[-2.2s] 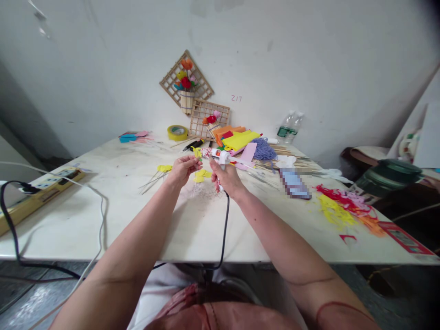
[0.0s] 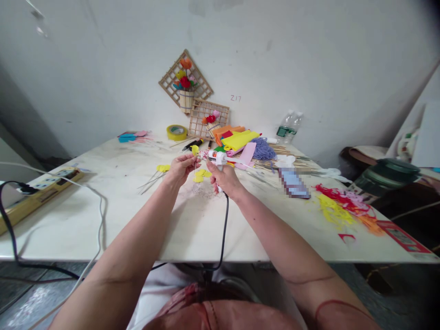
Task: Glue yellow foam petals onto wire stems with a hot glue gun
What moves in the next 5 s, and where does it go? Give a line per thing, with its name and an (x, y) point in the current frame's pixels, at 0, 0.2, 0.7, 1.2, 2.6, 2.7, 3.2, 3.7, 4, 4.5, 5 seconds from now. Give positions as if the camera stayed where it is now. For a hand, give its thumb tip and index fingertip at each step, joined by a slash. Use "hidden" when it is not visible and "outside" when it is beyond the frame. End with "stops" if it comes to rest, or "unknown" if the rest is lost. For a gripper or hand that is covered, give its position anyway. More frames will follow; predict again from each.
white hot glue gun: (217, 159) (217, 159) (217, 159) (216, 160) (202, 173) (197, 179) (185, 192) (191, 192) stops
yellow foam flower on wire stem: (195, 150) (195, 150) (195, 150) (196, 151) (169, 136) (160, 132) (179, 137) (189, 144) (192, 145) (199, 150) (210, 153)
left hand: (197, 158)/(196, 158) (197, 158)/(196, 158) (198, 159)/(198, 158) (198, 159)/(198, 159) (173, 143)/(169, 143) (167, 139)/(162, 139) (183, 144)/(179, 143) (191, 151)/(188, 149) (194, 152)/(191, 151) (202, 157)/(198, 157) (211, 161)/(207, 159)
right hand: (206, 161)/(207, 173) (207, 161)/(208, 173) (207, 160)/(208, 175) (205, 162)/(206, 174) (205, 180)/(210, 174) (200, 185)/(206, 176) (188, 198)/(196, 189) (210, 175)/(211, 174) (211, 176)/(211, 174) (211, 169)/(215, 166) (213, 169)/(215, 165)

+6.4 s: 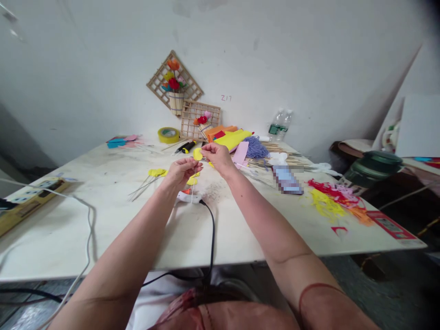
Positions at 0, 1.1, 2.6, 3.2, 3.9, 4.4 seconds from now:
right hand: (200, 152)/(201, 151) (198, 154)/(202, 150) (199, 156)/(202, 161) (199, 155)/(206, 162) (199, 157)/(207, 163) (203, 151)/(202, 159)

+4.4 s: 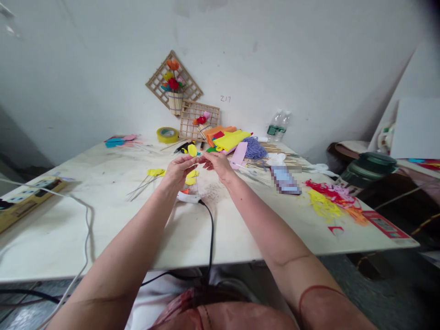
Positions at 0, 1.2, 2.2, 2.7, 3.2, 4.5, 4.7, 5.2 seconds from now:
yellow foam flower on wire stem: (192, 151) (174, 153) (175, 153) stops
left hand: (197, 159)/(194, 159) (179, 151)/(178, 155) (181, 151)/(180, 154) (174, 150)/(173, 153) (170, 146)/(173, 152) (174, 152)/(173, 153) (173, 152)/(173, 152) (176, 153)/(174, 156)
right hand: (203, 151)/(201, 159) (190, 171)/(193, 175) stops

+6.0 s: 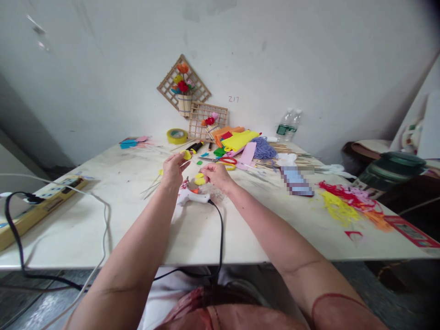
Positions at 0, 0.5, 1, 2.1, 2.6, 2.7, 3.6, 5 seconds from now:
yellow foam flower on wire stem: (187, 156) (187, 155) (187, 155) (188, 156) (191, 153) (190, 152) (188, 152) (198, 158)
left hand: (185, 154)/(185, 154) (189, 153)/(187, 158) (191, 153)/(190, 157) (186, 150)/(189, 155) (173, 145)/(188, 152) (180, 147)/(189, 153) (194, 154)/(187, 162) (199, 157)/(196, 160)

